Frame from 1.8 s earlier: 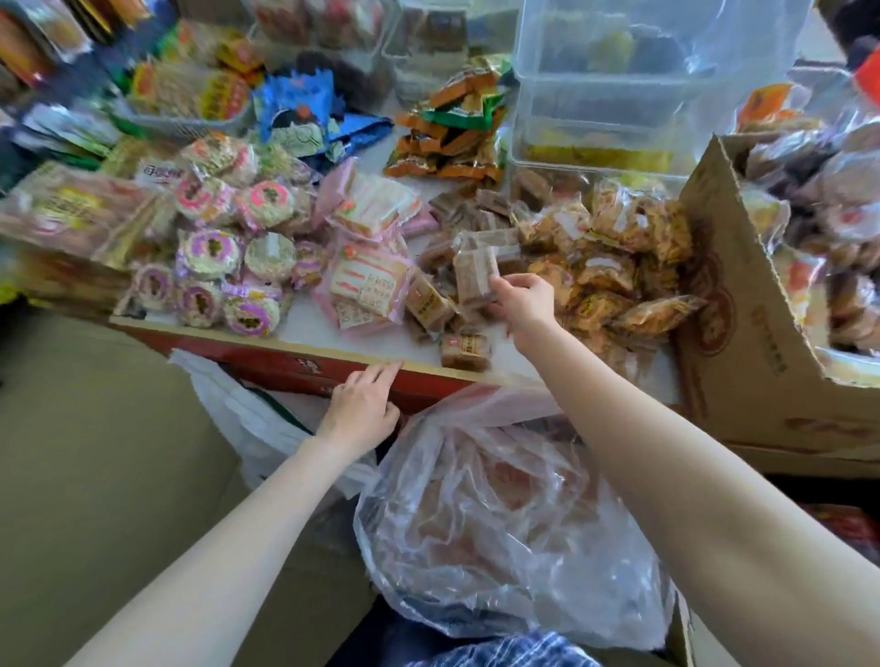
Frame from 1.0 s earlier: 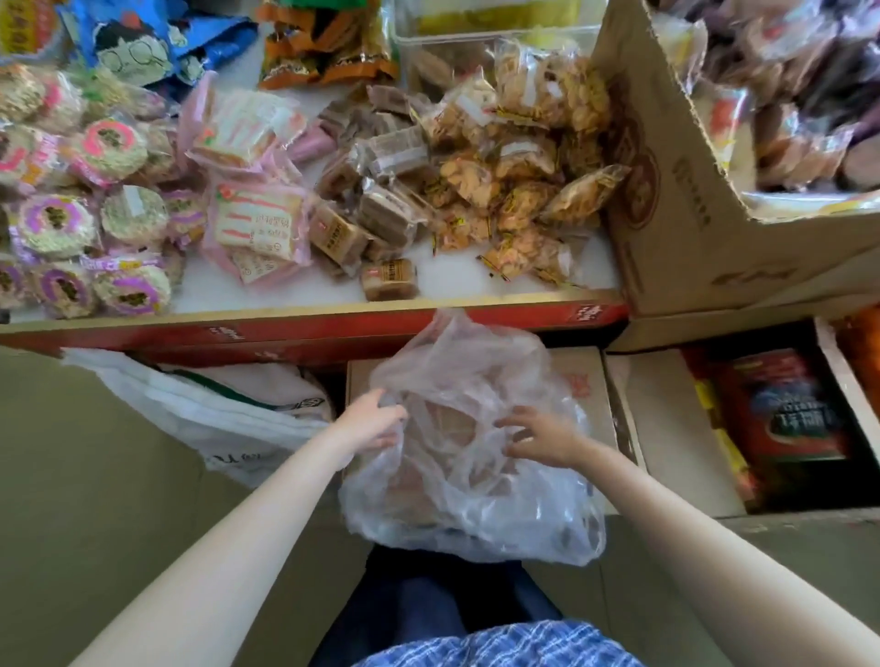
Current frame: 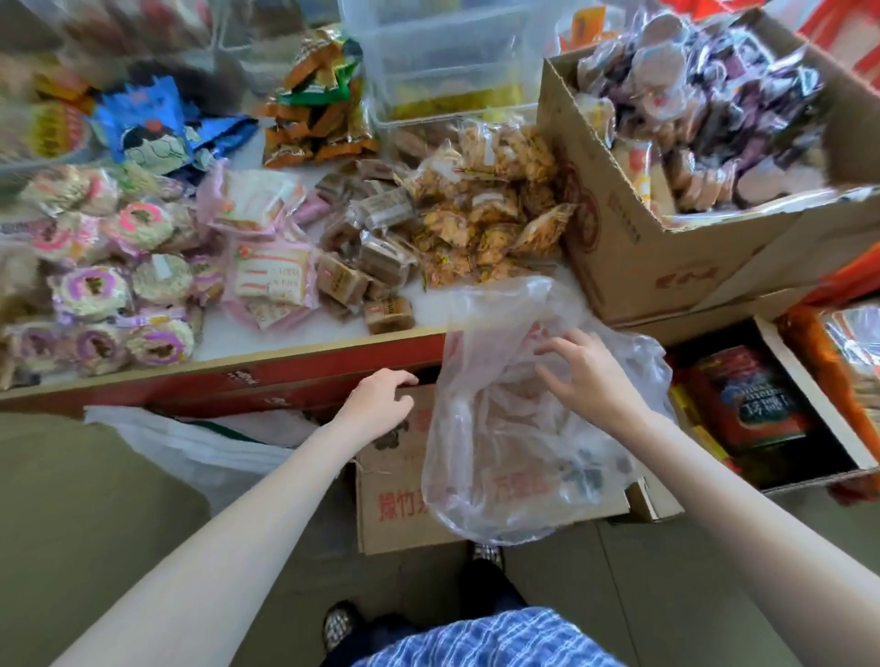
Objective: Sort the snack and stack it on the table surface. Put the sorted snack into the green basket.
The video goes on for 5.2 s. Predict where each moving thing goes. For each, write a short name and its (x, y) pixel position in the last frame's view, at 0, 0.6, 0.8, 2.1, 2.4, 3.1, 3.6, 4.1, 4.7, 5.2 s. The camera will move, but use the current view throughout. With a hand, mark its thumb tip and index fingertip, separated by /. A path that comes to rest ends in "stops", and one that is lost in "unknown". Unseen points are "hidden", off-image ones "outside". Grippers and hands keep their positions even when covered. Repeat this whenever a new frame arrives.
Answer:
clear plastic bag: (536, 413) (504, 392) stops
bunch of round rice cakes with orange label: (69, 190) (69, 190) (69, 190) (65, 189) (88, 201) (114, 197) (103, 200) (34, 222) (4, 205) outside
bunch of round rice cakes with purple label: (92, 290) (92, 290) (92, 290) (79, 244) (66, 244) (129, 235) (122, 207) (91, 246) (51, 219) outside
left hand: (406, 392)/(419, 376) outside outside (27, 169)/(48, 157) (54, 191)/(72, 180) (84, 175)/(116, 177) (68, 186)/(97, 176) (12, 212)/(35, 221) outside/(19, 204) outside
right hand: (537, 369)/(539, 354) (143, 434)/(160, 376) (123, 386)/(124, 320) (21, 230)/(65, 213) outside/(72, 189) (59, 212)/(123, 215) (73, 188)/(113, 179) (31, 223)/(92, 215) outside/(45, 181) outside

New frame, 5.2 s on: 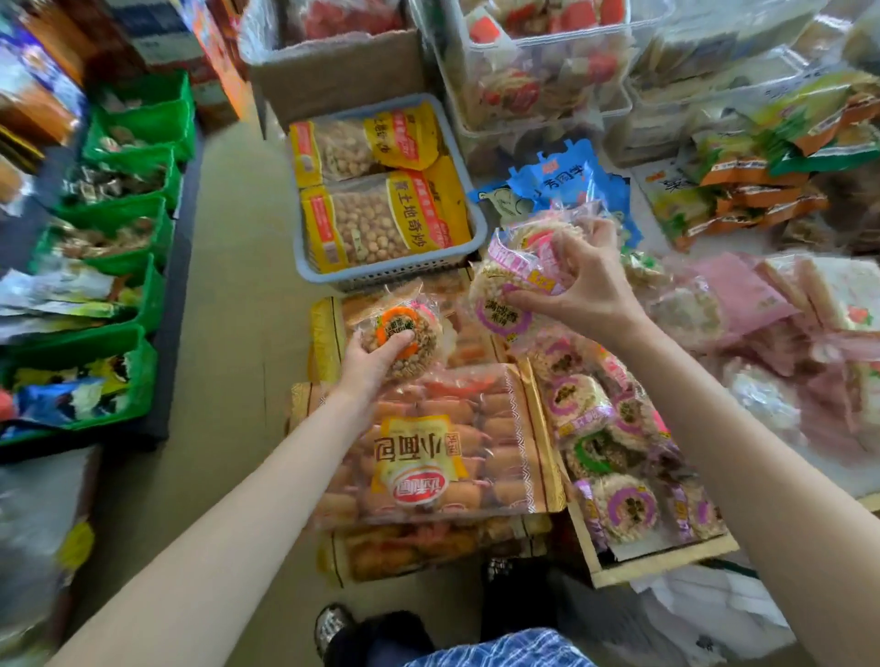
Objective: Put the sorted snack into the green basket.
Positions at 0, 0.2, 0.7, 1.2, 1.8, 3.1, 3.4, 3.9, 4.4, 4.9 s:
bunch of round rice cakes with orange label: (404, 336) (244, 354) outside outside (59, 108) (112, 84) hidden hidden hidden hidden
bunch of round rice cakes with purple label: (523, 282) (343, 305) (26, 347) (74, 173) (106, 81) (165, 126) (165, 126) hidden hidden hidden
left hand: (412, 329)/(386, 327) (241, 350)/(234, 353) outside outside (52, 95)/(58, 110) (120, 95)/(122, 97) (133, 37)/(141, 39) (180, 45)/(204, 36) (290, 221)/(331, 209) (444, 301)/(478, 283)
right hand: (503, 299)/(530, 256) (309, 329)/(343, 290) outside/(34, 342) (26, 153)/(75, 168) (88, 67)/(100, 70) (169, 68)/(169, 69) outside (169, 35)/(205, 23) (281, 320)/(334, 334) (521, 468)/(591, 474)

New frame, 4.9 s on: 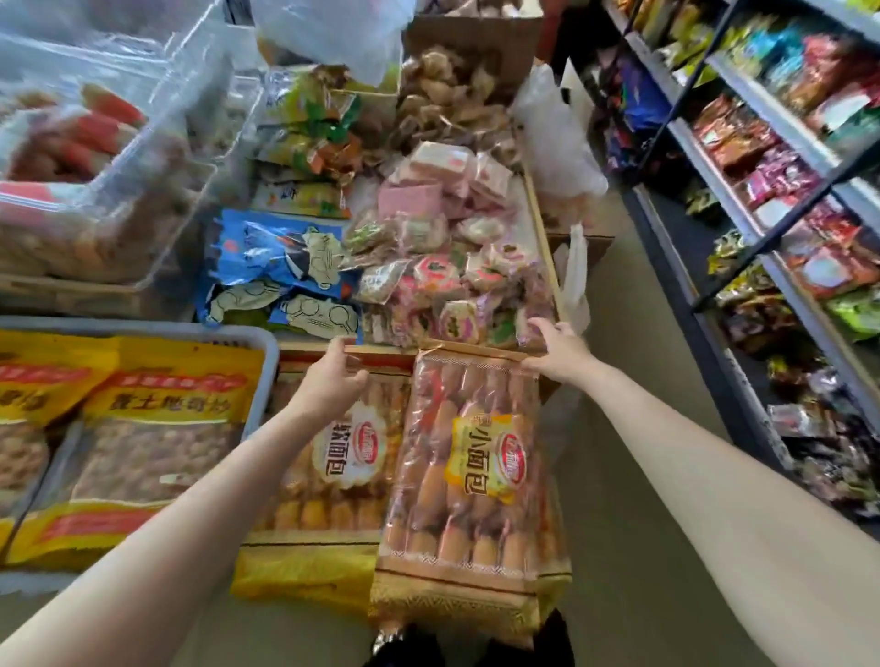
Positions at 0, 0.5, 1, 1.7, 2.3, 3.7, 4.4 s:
bunch of round rice cakes with pink and purple labels: hidden hidden (455, 296) (457, 283) (430, 295) hidden hidden
bunch of round rice cakes with purple labels: hidden (523, 247) (514, 256) (522, 274) (501, 303) hidden hidden
left hand: (363, 370)/(354, 337) (467, 313)/(491, 262) (466, 304)/(440, 291) (469, 264)/(419, 266) (438, 284)/(394, 280) unknown
right hand: (519, 362)/(529, 321) (554, 334)/(513, 317) (506, 249)/(509, 252) (520, 294)/(509, 229) (512, 333)/(481, 286) unknown

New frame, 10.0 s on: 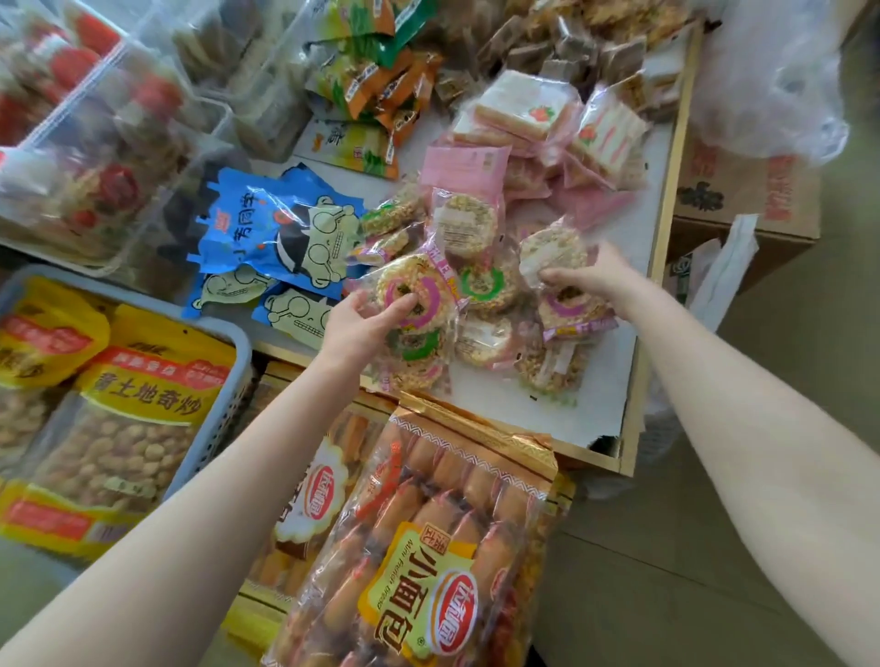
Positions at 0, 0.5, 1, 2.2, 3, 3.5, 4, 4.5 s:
bunch of round rice cakes with purple, pink and green labels: (414, 303) (427, 328) (447, 336) outside outside outside outside outside
bunch of round rice cakes with white and purple labels: (560, 272) (526, 306) (530, 319) outside outside outside outside outside
left hand: (414, 296)/(396, 295) (429, 329)/(391, 317) (460, 337)/(412, 303) outside outside outside outside outside
right hand: (535, 267)/(588, 249) (526, 316)/(556, 307) (514, 319)/(541, 280) outside outside outside outside outside

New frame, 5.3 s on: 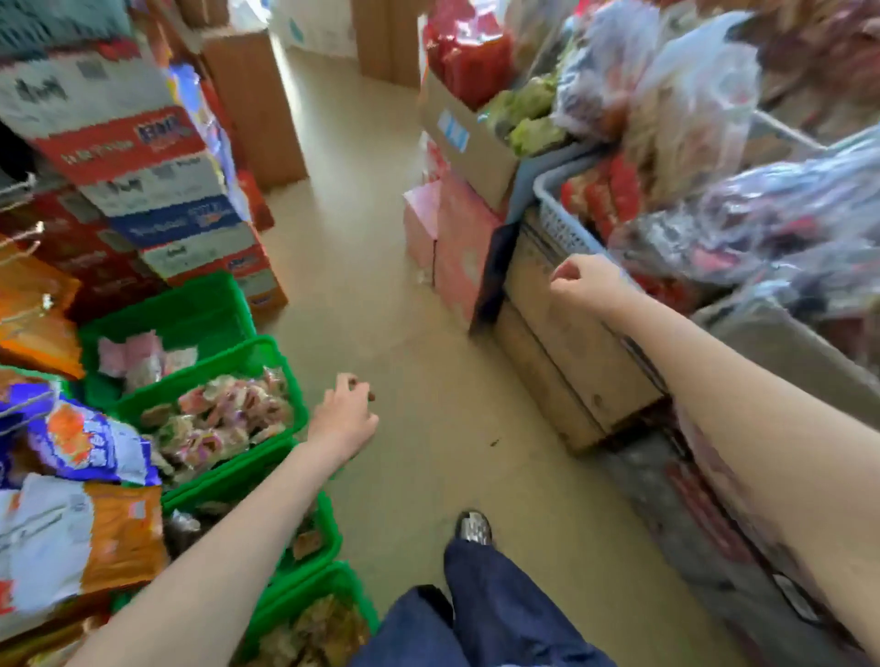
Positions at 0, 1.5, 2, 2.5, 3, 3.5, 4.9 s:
left hand: (370, 415)/(368, 396) outside outside outside unknown
right hand: (553, 279)/(550, 279) outside outside outside unknown

